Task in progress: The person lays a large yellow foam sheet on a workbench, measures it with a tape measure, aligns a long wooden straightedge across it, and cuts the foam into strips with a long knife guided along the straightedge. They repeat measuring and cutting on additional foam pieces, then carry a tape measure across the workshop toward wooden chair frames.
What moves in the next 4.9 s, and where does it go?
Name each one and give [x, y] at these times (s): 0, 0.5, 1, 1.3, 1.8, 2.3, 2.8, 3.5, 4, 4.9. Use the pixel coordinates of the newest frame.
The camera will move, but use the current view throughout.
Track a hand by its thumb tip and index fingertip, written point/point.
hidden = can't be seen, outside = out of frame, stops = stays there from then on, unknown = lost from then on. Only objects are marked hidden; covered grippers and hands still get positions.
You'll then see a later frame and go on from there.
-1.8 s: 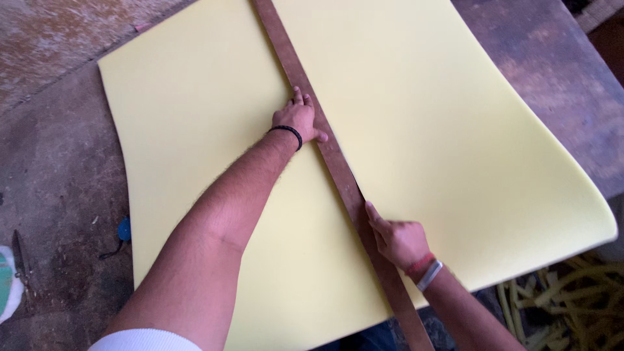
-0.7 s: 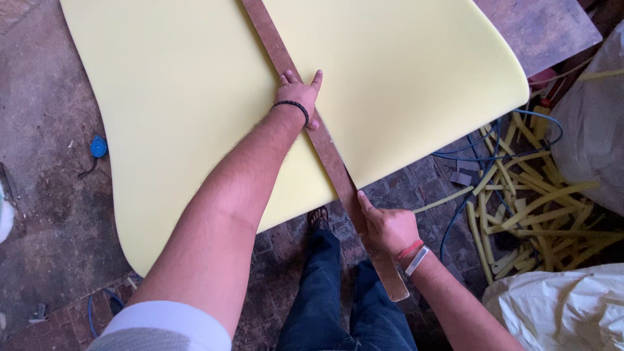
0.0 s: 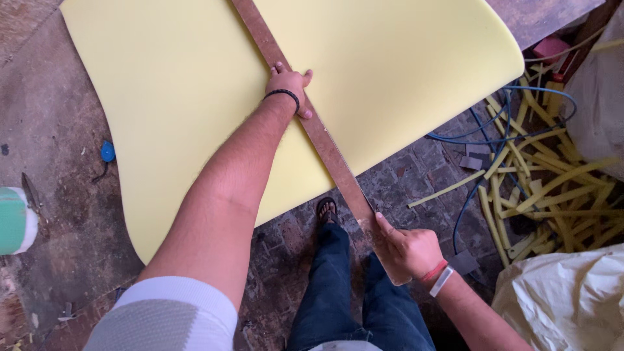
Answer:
long wooden straightedge: [308, 117] [304, 109] [306, 110] [306, 108] [299, 100] [277, 81] [327, 57] outside [292, 13] [292, 13]
long metal blade knife: [369, 205] [380, 221] [373, 213] [365, 199] [479, 185] [343, 134] [451, 95] [367, 17] [248, 36] outside
wide yellow foam sheet: [185, 107] [185, 107] [185, 107] [185, 107] [185, 107] [185, 107] [210, 101] [193, 86] [196, 145] outside
left hand: [307, 120]/[309, 68] [307, 120]/[309, 70] [309, 120]/[309, 70] [308, 121]/[310, 70] [313, 120]/[312, 70] [322, 129]/[291, 81] [304, 179]/[291, 145] [238, 189]/[234, 162] [208, 282]/[195, 266] outside
right hand: [389, 244]/[380, 215] [409, 277]/[390, 238] [411, 273]/[391, 238] [400, 247]/[383, 219] [473, 245]/[484, 234] [356, 180]/[359, 179] [446, 170]/[449, 173] [372, 86]/[366, 82] [248, 85]/[257, 94] outside

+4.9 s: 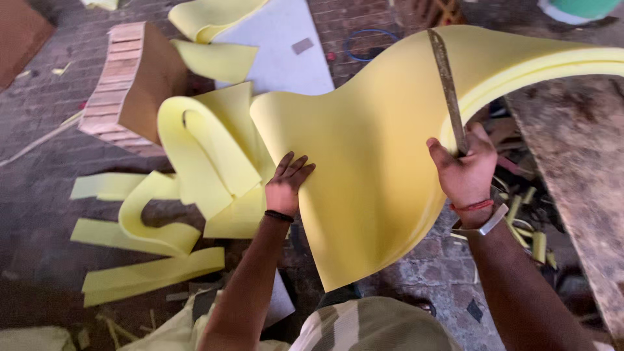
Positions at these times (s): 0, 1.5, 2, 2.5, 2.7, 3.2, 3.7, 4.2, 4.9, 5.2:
long metal blade knife: [449, 93] outside outside outside outside outside outside outside outside outside
wide yellow foam sheet: [380, 146] [309, 177] hidden hidden hidden hidden hidden hidden hidden hidden
left hand: [300, 176]/[311, 165] [421, 256]/[429, 249] [529, 319]/[537, 315] outside outside outside outside/[619, 228] [604, 225]/[616, 205] [569, 283]/[587, 263] [556, 280]/[578, 259]
right hand: [432, 141]/[443, 138] outside outside outside outside outside outside outside [605, 334]/[615, 340] [598, 323]/[611, 330]

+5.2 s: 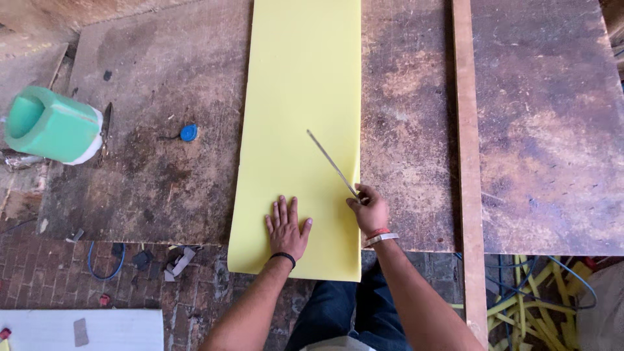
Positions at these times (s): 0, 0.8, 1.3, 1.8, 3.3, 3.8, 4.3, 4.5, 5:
long metal blade knife: [333, 165] [348, 159] [364, 157] [358, 156] [298, 154] [305, 162] [318, 149] [328, 145] [390, 179]
blue tape measure: [188, 133] [188, 133] [188, 133] [188, 133] [188, 133] [197, 136] [280, 182] [284, 179] [262, 169]
left hand: [310, 220]/[292, 197] [312, 220]/[294, 197] [322, 230]/[302, 200] [315, 230]/[296, 200] [285, 209]/[287, 193] [220, 149]/[218, 127] [303, 182]/[307, 173] [313, 186]/[311, 174] [278, 175]/[278, 172]
right hand: [347, 201]/[356, 187] [353, 197]/[360, 184] [365, 197]/[373, 188] [355, 193]/[362, 195] [308, 185]/[316, 179] [312, 195]/[323, 190] [310, 184]/[313, 189] [311, 187]/[314, 190] [378, 177]/[384, 178]

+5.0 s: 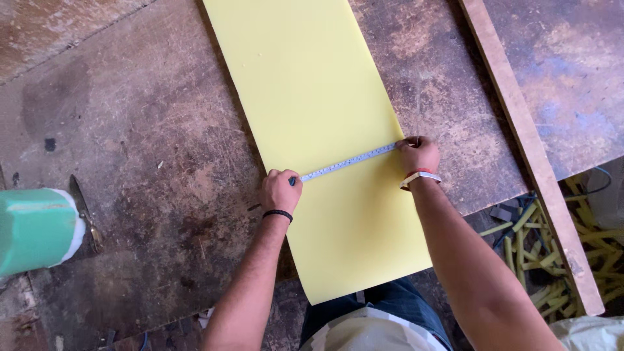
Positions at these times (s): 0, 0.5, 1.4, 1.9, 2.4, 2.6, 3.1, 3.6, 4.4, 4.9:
long metal blade knife: [413, 142] [420, 93] [351, 199] [351, 197] [352, 201] [356, 209] [360, 180] [374, 170] [383, 179] [314, 87]
blue tape measure: [292, 180] [294, 181] [299, 182] [300, 181] [300, 183] [302, 181] [300, 181] [269, 116] [258, 64] [260, 64]
left hand: [298, 180]/[296, 177] [298, 179]/[297, 176] [310, 177]/[308, 178] [311, 177]/[307, 177] [310, 177]/[307, 178] [311, 178]/[307, 178] [309, 179]/[306, 179] [277, 118]/[279, 118] [273, 71]/[269, 69] [278, 71]/[273, 70]
right hand: [401, 144]/[406, 143] [408, 131]/[409, 141] [367, 239]/[363, 222] [366, 239]/[364, 223] [366, 242]/[364, 228] [366, 241]/[364, 229] [362, 212]/[363, 202] [369, 188]/[369, 184] [376, 191]/[375, 192] [323, 115]/[323, 101]

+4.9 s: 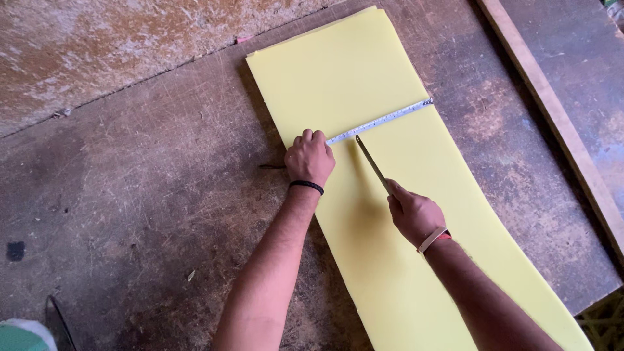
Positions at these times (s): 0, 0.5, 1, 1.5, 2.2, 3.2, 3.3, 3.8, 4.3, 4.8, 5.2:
long wooden straightedge: [554, 112] [554, 112] [554, 112] [554, 112] [533, 147] [383, 189] [382, 195] [354, 208] [354, 212] [354, 213] [366, 237]
long metal blade knife: [375, 167] [375, 166] [374, 172] [512, 192] [575, 215] [425, 321] [418, 319] [401, 329] [393, 327] [392, 331] [408, 345]
blue tape measure: [321, 145] [321, 146] [321, 146] [327, 152] [317, 267] [305, 306] stops
left hand: [324, 145]/[317, 143] [325, 146]/[320, 145] [322, 144]/[317, 143] [318, 145]/[315, 144] [304, 245]/[296, 242] [354, 219]/[345, 196] [342, 215]/[321, 192] [319, 200]/[303, 187] [358, 193]/[330, 169] [361, 198]/[334, 166] [360, 198]/[335, 167]
right hand: [390, 199]/[386, 182] [390, 198]/[386, 183] [387, 201]/[383, 186] [520, 235]/[525, 225] [575, 255]/[600, 247] outside/[456, 342] outside/[448, 338] outside/[430, 344] outside/[424, 340] outside/[424, 342] outside

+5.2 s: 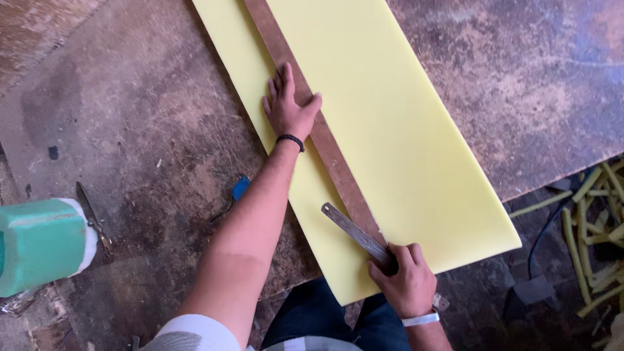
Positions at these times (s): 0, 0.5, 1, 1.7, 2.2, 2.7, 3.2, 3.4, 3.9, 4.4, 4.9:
long wooden straightedge: [318, 132] [318, 134] [315, 141] [290, 128] [293, 99] [301, 95] [305, 93] [306, 91] [308, 85] [306, 80] [303, 75]
long metal blade knife: [357, 234] [354, 238] [389, 209] [404, 152] outside outside [326, 17] [326, 18] [305, 9] outside outside
left hand: [321, 95]/[287, 60] [317, 98]/[285, 64] [316, 101]/[286, 67] [272, 81]/[257, 49] [280, 86]/[256, 24] [291, 74]/[262, 30] [291, 67]/[262, 30] [291, 57]/[259, 27] [295, 65]/[266, 27] [272, 30]/[270, 29] [286, 72]/[287, 53]
right hand: [372, 265]/[391, 250] [370, 267]/[388, 254] [400, 238]/[411, 217] [405, 181]/[442, 150] [352, 28]/outside [320, 13]/outside [351, 77]/[368, 61] [351, 75]/[359, 72] [334, 58]/[334, 57] outside outside

